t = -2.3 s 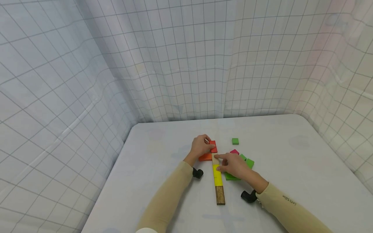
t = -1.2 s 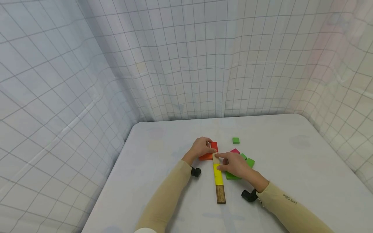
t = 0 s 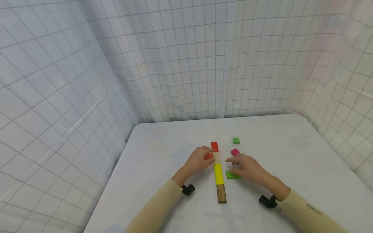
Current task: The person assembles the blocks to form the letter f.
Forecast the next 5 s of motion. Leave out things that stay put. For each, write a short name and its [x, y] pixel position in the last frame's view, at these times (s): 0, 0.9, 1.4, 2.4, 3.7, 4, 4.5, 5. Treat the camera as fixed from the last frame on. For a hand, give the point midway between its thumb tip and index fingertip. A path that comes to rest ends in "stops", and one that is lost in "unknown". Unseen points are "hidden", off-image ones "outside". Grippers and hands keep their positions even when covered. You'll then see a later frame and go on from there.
green rectangular block: [233, 175] [233, 173] [233, 170] [229, 158] [225, 153] stops
left hand: [209, 155] [215, 171] [215, 171] unknown
right hand: [222, 167] [224, 175] [226, 171] [222, 159] [217, 154] stops

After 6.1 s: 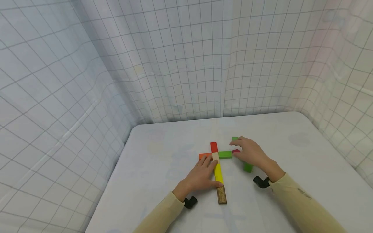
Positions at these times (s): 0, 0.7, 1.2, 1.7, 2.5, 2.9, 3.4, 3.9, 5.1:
green rectangular block: [248, 168] [248, 168] [249, 165] [249, 164] [248, 165] [247, 164] [245, 156] [241, 152] [229, 140]
right hand: [226, 150] [238, 156] [240, 164] [240, 164] [240, 162] [238, 160] [237, 151] [233, 147] [222, 136]

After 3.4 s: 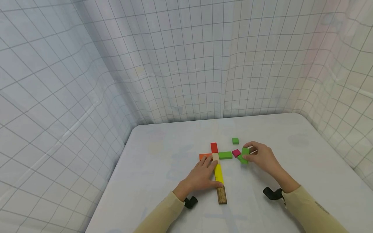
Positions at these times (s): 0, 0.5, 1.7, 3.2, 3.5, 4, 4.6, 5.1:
green rectangular block: [245, 156] [241, 152] [230, 141] [217, 137] stops
right hand: [237, 152] [234, 147] [222, 136] [212, 135] [211, 135] [210, 136] [210, 135] [213, 131]

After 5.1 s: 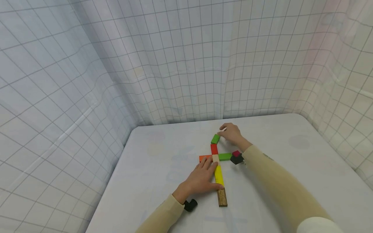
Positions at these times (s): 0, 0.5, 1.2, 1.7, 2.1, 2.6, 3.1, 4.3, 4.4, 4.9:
right hand: [213, 132] [220, 131] [229, 137] [229, 140] [228, 141] [228, 142] [228, 141] [226, 141] [226, 141] [224, 138]

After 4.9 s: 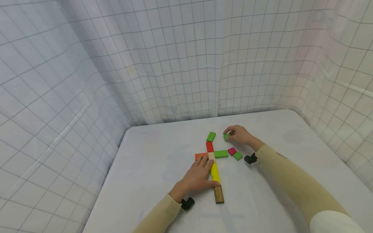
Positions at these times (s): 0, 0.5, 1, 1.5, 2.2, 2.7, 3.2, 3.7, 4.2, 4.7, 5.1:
small green square block: [227, 137] [223, 134] [220, 132] stops
right hand: [220, 136] [216, 133] [213, 132] [211, 130] [211, 130] [211, 130] [211, 130] [211, 130] [212, 128] [217, 128] [220, 132]

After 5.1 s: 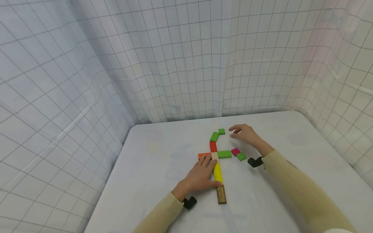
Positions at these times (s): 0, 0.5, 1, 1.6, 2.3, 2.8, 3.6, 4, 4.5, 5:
small pink square block: [235, 152] [235, 152] [235, 152] [235, 151] [235, 151] [235, 150] [235, 150] [236, 145] [237, 139] [236, 135]
right hand: [224, 133] [226, 141] [226, 149] [227, 151] [227, 152] [227, 152] [228, 150] [229, 145] [229, 139] [228, 134]

